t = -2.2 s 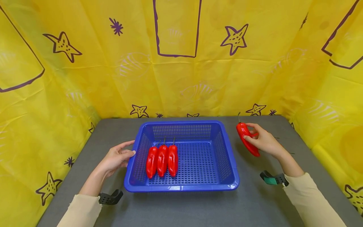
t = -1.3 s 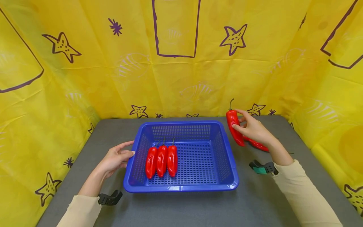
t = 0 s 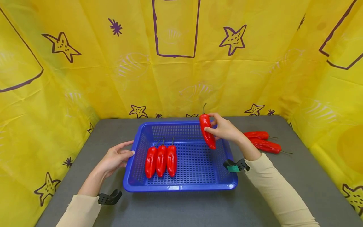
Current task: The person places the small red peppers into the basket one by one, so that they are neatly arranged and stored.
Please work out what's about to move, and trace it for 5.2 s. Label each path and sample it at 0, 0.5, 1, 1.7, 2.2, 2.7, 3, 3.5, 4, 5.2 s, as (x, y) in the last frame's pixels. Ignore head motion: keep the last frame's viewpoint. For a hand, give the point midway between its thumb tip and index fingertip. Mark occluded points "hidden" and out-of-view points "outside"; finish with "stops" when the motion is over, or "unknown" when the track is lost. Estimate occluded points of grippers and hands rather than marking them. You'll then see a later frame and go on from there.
small red pepper: (207, 131) (197, 135) (190, 140) (185, 148) (185, 152) (184, 155) (184, 157) stops
right hand: (205, 123) (193, 127) (185, 132) (181, 141) (181, 145) (180, 148) (180, 150) (180, 152) (180, 153) (183, 145)

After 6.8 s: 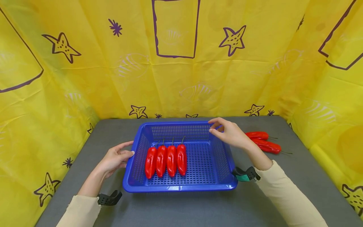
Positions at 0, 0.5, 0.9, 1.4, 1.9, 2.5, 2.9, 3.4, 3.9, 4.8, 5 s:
right hand: (208, 128) (227, 125) (239, 130) (256, 136) (270, 143) (277, 149) (280, 148) (277, 145) (275, 142) stops

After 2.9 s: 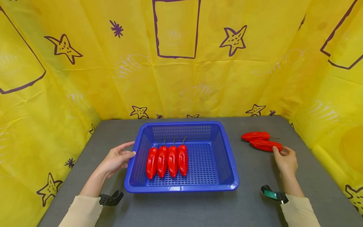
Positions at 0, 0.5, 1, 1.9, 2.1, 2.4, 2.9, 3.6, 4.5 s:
small red pepper: (266, 146) (265, 145) (265, 145) (265, 147) (266, 148) (267, 149) (268, 150) (266, 147) (256, 137)
right hand: (282, 148) (279, 145) (277, 142) (276, 143) (276, 143) (276, 143) (277, 143) (272, 138) (260, 127)

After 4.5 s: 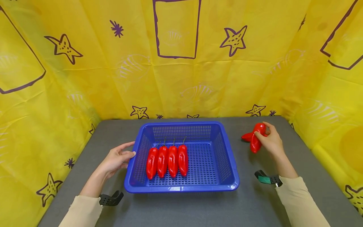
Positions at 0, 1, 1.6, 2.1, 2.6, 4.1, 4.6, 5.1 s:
small red pepper: (257, 137) (237, 128) (224, 128) (215, 132) (208, 136) (197, 154) (195, 157) (194, 159)
right hand: (260, 127) (238, 117) (223, 118) (213, 121) (204, 125) (192, 146) (190, 149) (189, 151)

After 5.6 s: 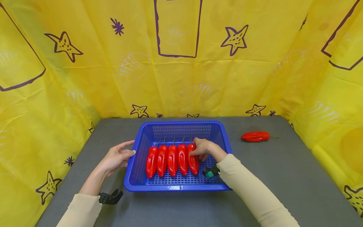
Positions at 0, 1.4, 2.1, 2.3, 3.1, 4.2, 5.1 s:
right hand: (189, 152) (190, 141) (194, 132) (197, 130) (218, 122) (254, 120) (268, 132)

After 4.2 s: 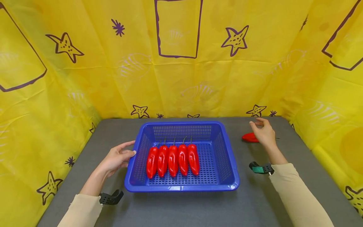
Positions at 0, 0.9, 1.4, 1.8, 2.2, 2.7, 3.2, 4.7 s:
right hand: (255, 120) (269, 133) (268, 135) (265, 133) (261, 131) (260, 133) (259, 133) (256, 132)

